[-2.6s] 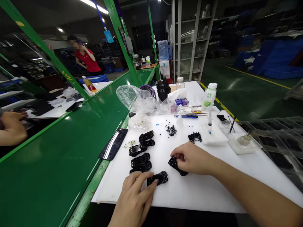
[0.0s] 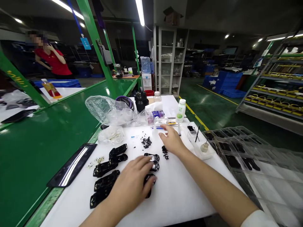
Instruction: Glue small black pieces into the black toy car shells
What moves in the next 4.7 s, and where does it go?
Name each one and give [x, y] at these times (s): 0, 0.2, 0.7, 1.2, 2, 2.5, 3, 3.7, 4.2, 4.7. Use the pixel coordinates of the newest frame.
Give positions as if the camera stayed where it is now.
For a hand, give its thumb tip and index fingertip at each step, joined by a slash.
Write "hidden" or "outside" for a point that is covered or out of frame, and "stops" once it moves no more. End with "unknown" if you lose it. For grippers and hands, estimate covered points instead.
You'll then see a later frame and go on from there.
glue syringe with blue tip: [179, 129] [179, 129] [180, 132] [143, 133] [144, 132] [149, 139] [148, 140] [145, 143] stops
left hand: [152, 176]/[153, 163] [158, 200]/[158, 167] [159, 200]/[155, 168] [160, 201]/[157, 170] [162, 198]/[160, 168] stops
right hand: [160, 133]/[159, 127] [157, 129]/[156, 121] [177, 130]/[178, 127] [151, 122]/[145, 137] [146, 131]/[146, 134] [156, 127]/[149, 148] [154, 129]/[149, 149] [148, 134]/[147, 152] stops

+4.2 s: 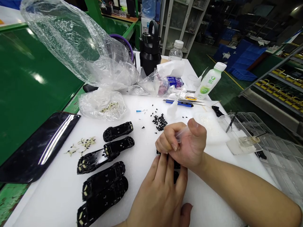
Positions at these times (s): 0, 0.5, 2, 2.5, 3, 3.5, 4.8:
glue syringe with blue tip: [181, 133] [181, 133] [183, 127] [182, 129] stops
right hand: [191, 117]/[180, 149] [191, 116]/[181, 148] [201, 105]/[180, 139] [202, 107]/[179, 142] [200, 109]/[180, 143] [200, 108]/[179, 143] [193, 113]/[180, 144]

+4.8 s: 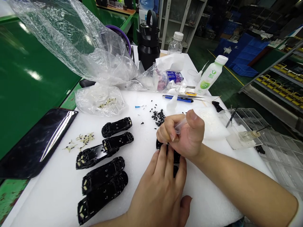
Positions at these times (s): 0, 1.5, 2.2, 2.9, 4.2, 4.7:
glue syringe with blue tip: [180, 125] [273, 68] outside [196, 135] [190, 144] [190, 145]
left hand: [191, 197]/[184, 156] [192, 198]/[184, 157] [174, 205]/[183, 174] [183, 209]/[182, 174] [185, 211]/[183, 175] [185, 212]/[184, 176]
right hand: [193, 106]/[179, 138] [252, 67]/[243, 87] outside/[300, 122] [214, 113]/[193, 155] [200, 125]/[189, 160] [200, 126]/[190, 161]

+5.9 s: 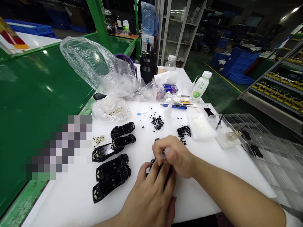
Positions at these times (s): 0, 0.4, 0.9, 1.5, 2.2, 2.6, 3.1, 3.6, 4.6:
glue syringe with blue tip: [165, 153] [187, 126] [177, 138] [175, 139] stops
right hand: [168, 148]/[164, 164] [206, 109]/[187, 131] [183, 123]/[176, 153] [180, 125]/[175, 153] [180, 127]/[175, 155] [180, 128]/[175, 155] [180, 128]/[175, 156] [179, 129]/[174, 157] [182, 127]/[173, 153]

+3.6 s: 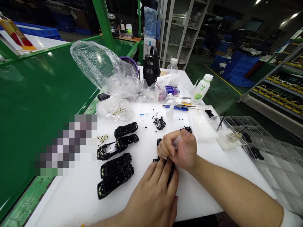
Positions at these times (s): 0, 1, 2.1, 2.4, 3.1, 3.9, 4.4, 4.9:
glue syringe with blue tip: [177, 141] [176, 140] [178, 144] [176, 145] [173, 146] stops
black toy car shell: [163, 157] [163, 157] [158, 166] [156, 167] [156, 167] [157, 167] stops
left hand: [179, 198]/[180, 168] [179, 198]/[179, 168] [177, 202]/[179, 180] [178, 204]/[179, 180] [179, 206]/[178, 180] [177, 203]/[178, 180] stops
right hand: [182, 129]/[177, 155] [185, 127]/[176, 152] [189, 126]/[178, 160] [184, 128]/[175, 159] [180, 131]/[175, 159] [183, 129]/[175, 160] stops

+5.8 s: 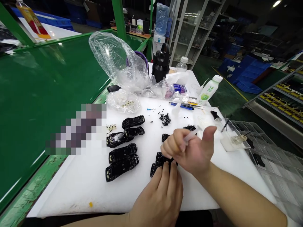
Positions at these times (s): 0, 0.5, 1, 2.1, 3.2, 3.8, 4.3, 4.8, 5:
glue syringe with blue tip: [188, 138] [180, 144] [178, 146] [179, 146] [179, 146] [178, 142] [191, 136] [180, 151] [178, 152]
left hand: [181, 198]/[181, 174] [179, 199]/[181, 174] [179, 200]/[181, 174] [179, 200]/[181, 173] [178, 200]/[181, 174] [178, 200]/[181, 174] [182, 205]/[185, 184] [183, 209]/[187, 188] [183, 208]/[186, 187]
right hand: [216, 121]/[190, 150] [192, 127]/[180, 158] [185, 130]/[178, 159] [187, 131]/[179, 159] [188, 133]/[178, 160] [189, 126]/[175, 154] [217, 118]/[196, 149] [191, 132]/[181, 167] [187, 133]/[178, 167]

